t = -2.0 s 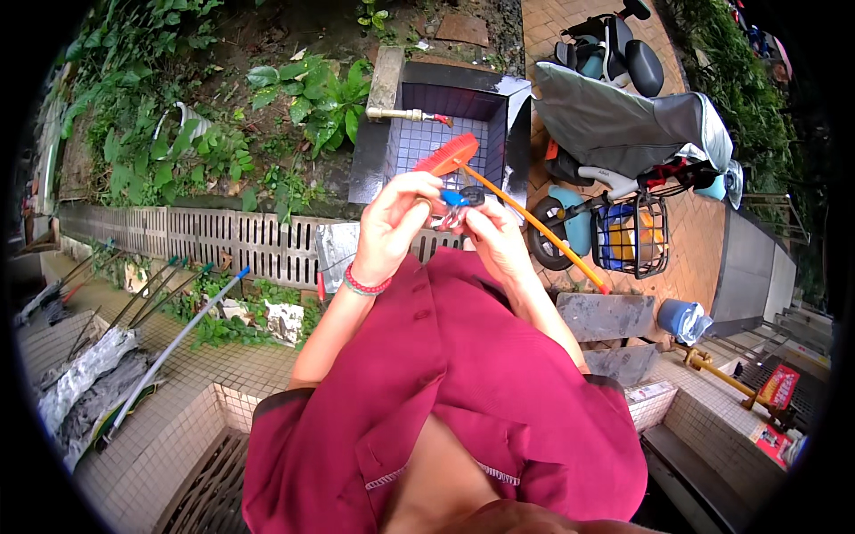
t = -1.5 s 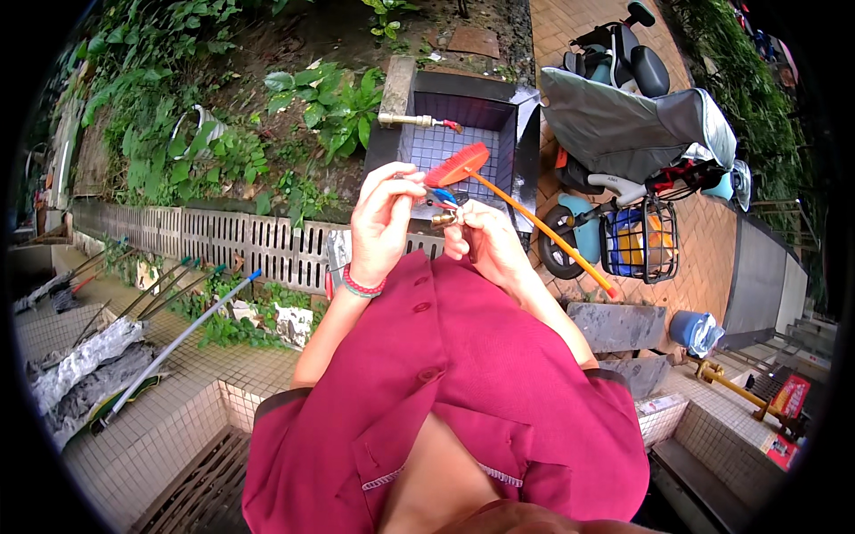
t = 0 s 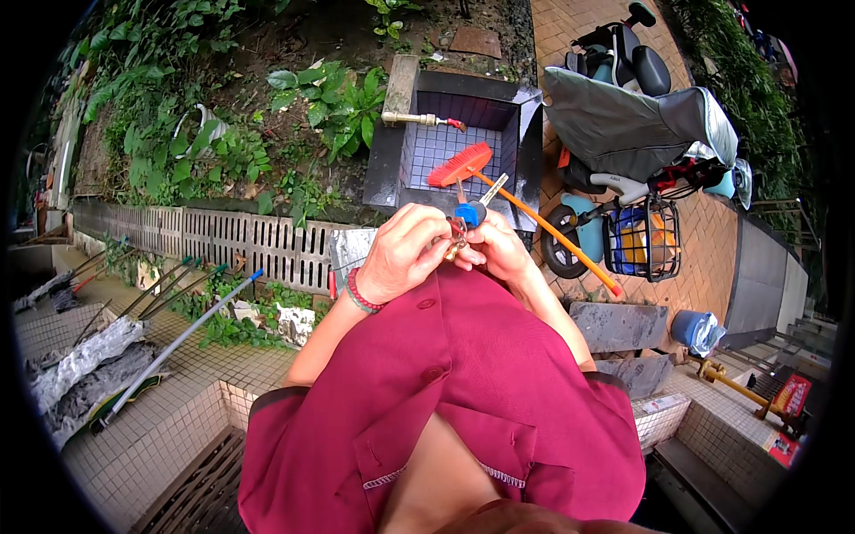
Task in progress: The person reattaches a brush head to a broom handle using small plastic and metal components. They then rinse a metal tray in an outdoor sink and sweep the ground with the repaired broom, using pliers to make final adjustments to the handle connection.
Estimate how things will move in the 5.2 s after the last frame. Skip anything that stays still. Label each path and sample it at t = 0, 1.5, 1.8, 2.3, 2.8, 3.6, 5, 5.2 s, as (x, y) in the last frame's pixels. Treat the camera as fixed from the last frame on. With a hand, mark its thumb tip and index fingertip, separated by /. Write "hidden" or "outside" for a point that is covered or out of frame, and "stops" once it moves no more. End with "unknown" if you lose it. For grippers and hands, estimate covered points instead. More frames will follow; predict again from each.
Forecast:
bunch of keys: (468, 214) (528, 176) (503, 157) (476, 148) (470, 138) (480, 149) hidden hidden
small brass padlock: hidden hidden hidden hidden (461, 136) (462, 135) (490, 142) (485, 149)
left hand: (442, 240)/(443, 233) (522, 168)/(517, 169) (498, 151)/(494, 154) (458, 127)/(456, 137) (459, 129)/(462, 136) (461, 132)/(463, 136) (488, 140)/(486, 138) (482, 151)/(481, 148)
right hand: (469, 234)/(460, 233) (527, 180)/(517, 183) (508, 166)/(506, 172) (476, 147)/(473, 156) (471, 138)/(470, 146) (470, 136)/(471, 142) (541, 260)/(530, 270) (551, 278)/(538, 281)

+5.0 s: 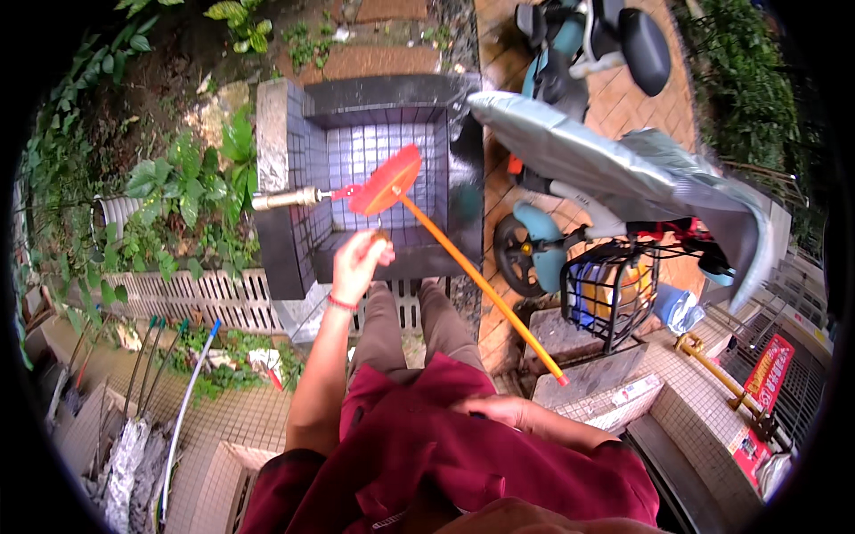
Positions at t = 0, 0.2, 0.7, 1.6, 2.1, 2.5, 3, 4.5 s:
orange broom with red bristles: (457, 255) (457, 255) (457, 255) (371, 203) (436, 244) (436, 244) (436, 244) (414, 264)
small brass padlock: (381, 240) (370, 274) (367, 372) hidden hidden hidden hidden hidden
red faucet handle: (346, 192) (346, 192) (346, 192) (347, 189) (347, 188) (340, 183) (329, 190) (329, 190)
left hand: (377, 243)/(376, 232) (365, 283)/(366, 270) (372, 382)/(381, 370) (391, 375)/(392, 382) (380, 374)/(380, 379) (374, 370)/(374, 378) (377, 363)/(376, 368) (357, 375)/(358, 381)
right hand: (456, 403)/(444, 411) (466, 422)/(457, 410) (474, 413)/(465, 391) (352, 215)/(350, 197) (371, 185)/(365, 172) (371, 161)/(364, 158) (428, 204)/(431, 185) (430, 289)/(426, 304)

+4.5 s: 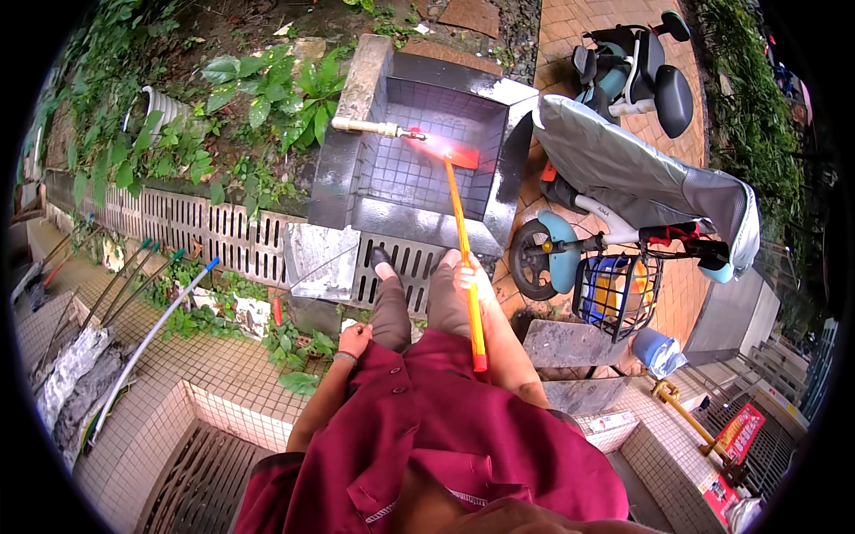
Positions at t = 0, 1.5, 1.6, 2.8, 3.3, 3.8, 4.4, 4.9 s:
orange broom with red bristles: (461, 227) (443, 236) (439, 235) (463, 234) (435, 228) (424, 234) (484, 230) (464, 240)
left hand: (371, 326)/(368, 335) (362, 330)/(360, 339) (363, 330)/(361, 339) (357, 324)/(355, 331) (345, 314)/(343, 322) (340, 310)/(342, 327) (346, 314)/(350, 328) (328, 327)/(333, 320)
right hand: (471, 252)/(465, 263) (450, 258)/(446, 268) (458, 255)/(444, 260) (474, 283)/(470, 295) (447, 268)/(445, 282) (432, 278)/(429, 296) (490, 285)/(493, 301) (464, 287)/(462, 300)

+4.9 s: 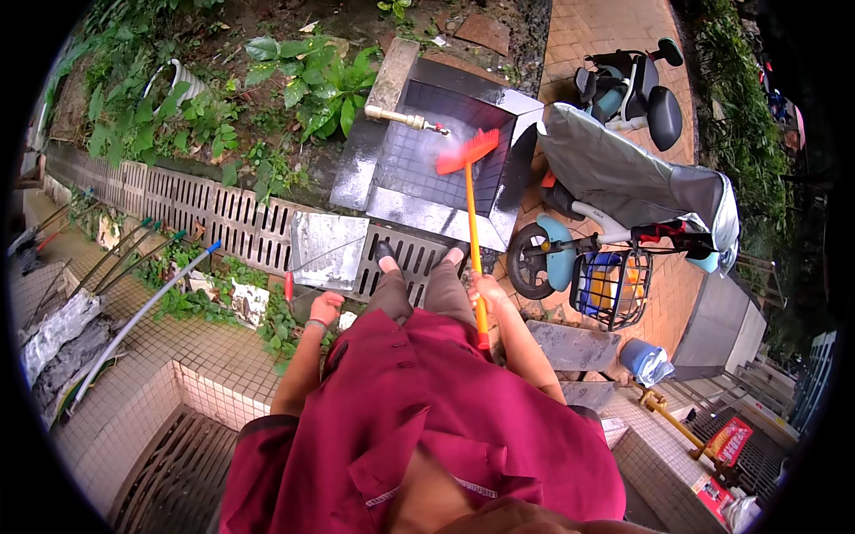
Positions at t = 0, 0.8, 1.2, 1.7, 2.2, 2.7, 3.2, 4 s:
orange broom with red bristles: (473, 227) (389, 259) (405, 296) (342, 336) (210, 367) (233, 398) (203, 453) (188, 398)
metal dustpan with red grip: (327, 251) (327, 251) (327, 251) (327, 251) (327, 251) (300, 257) (280, 313) (460, 258)
left hand: (335, 308)/(341, 300) (404, 260)/(398, 256) (396, 366)/(396, 361) (286, 502)/(290, 484) (227, 445)/(239, 444) (227, 457)/(237, 455) outside (120, 439)/(137, 437)
right hand: (472, 269)/(470, 282) (395, 297)/(384, 334) (420, 245)/(404, 255) (355, 283)/(345, 295) (302, 292)/(308, 299) (275, 293)/(276, 295) (248, 343)/(252, 345) (513, 226)/(500, 238)

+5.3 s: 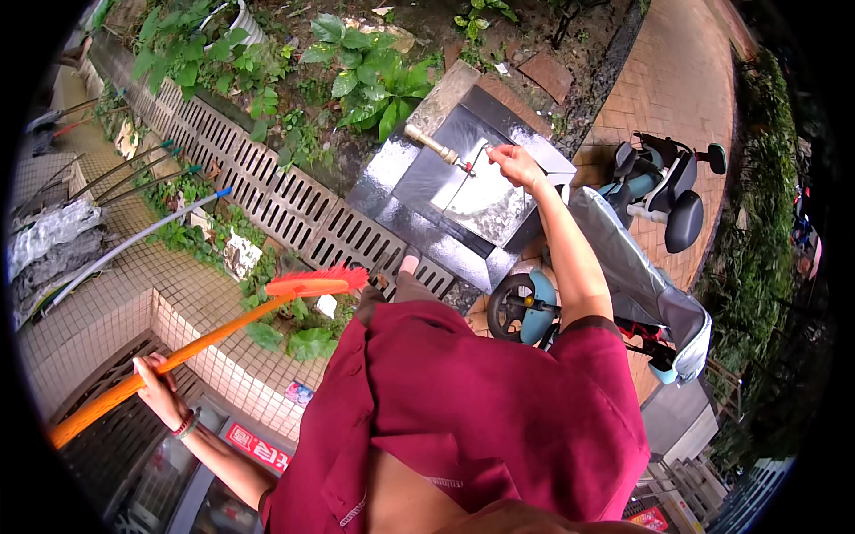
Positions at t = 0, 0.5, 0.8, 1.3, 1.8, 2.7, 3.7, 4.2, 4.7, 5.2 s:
orange broom with red bristles: (214, 336) (207, 306) (220, 300) (238, 300) (233, 284) (243, 305) (238, 297) (243, 302) (254, 289) (253, 282)
metal dustpan with red grip: (484, 198) (464, 183) (463, 191) (463, 194) (463, 194) (458, 183) (436, 186) (439, 188) (449, 193) (450, 188)
left hand: (135, 359)/(153, 365) (147, 337)/(163, 345) (156, 329)/(169, 336) (169, 320)/(185, 328) (207, 280)/(216, 288) (220, 310)/(227, 317) (216, 303)/(224, 308) (223, 306)/(231, 312) (232, 296)/(239, 301) (232, 288)/(239, 294)
right hand: (488, 149)/(491, 162) (501, 191)/(503, 198) (496, 212)/(502, 203) (428, 271)/(425, 270) (457, 287)/(452, 287) (504, 196)/(512, 195) (458, 200)/(468, 212) (491, 201)/(497, 211) (503, 215)/(511, 219) (508, 226)/(509, 224)

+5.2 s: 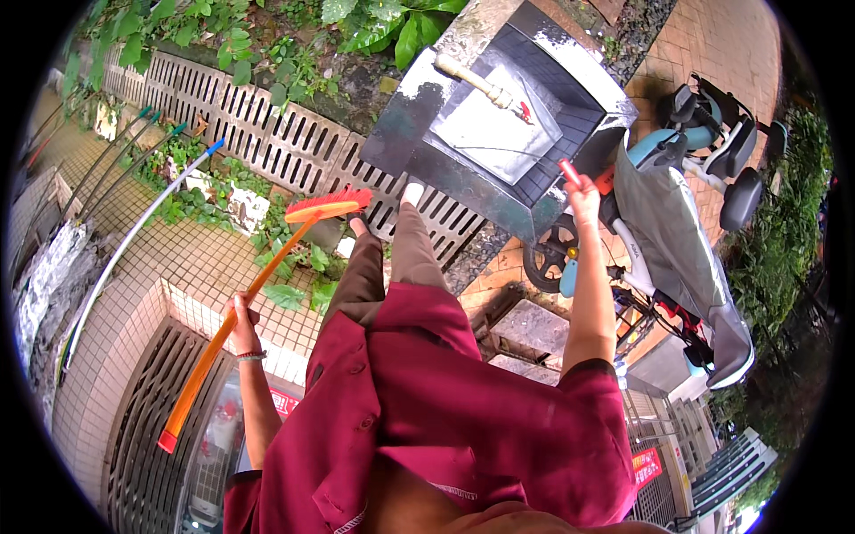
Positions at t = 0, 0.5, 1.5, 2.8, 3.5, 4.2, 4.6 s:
orange broom with red bristles: (261, 280) (258, 284) (253, 282) (264, 297) (276, 289) (271, 289) (260, 291)
red faucet handle: (525, 109) (525, 109) (525, 109) (528, 109) (536, 123) (535, 116) (535, 116)
left hand: (237, 296)/(247, 299) (236, 297)/(245, 301) (231, 294)/(241, 296) (248, 313)/(256, 314) (257, 307)/(265, 308) (252, 302)/(259, 303) (245, 298)/(252, 300)
right hand: (565, 184)/(565, 180) (531, 196)/(534, 191) (558, 163)/(564, 161) (548, 136)/(535, 103) (557, 139)/(555, 127) (540, 166)/(545, 168) (551, 175)/(558, 183)

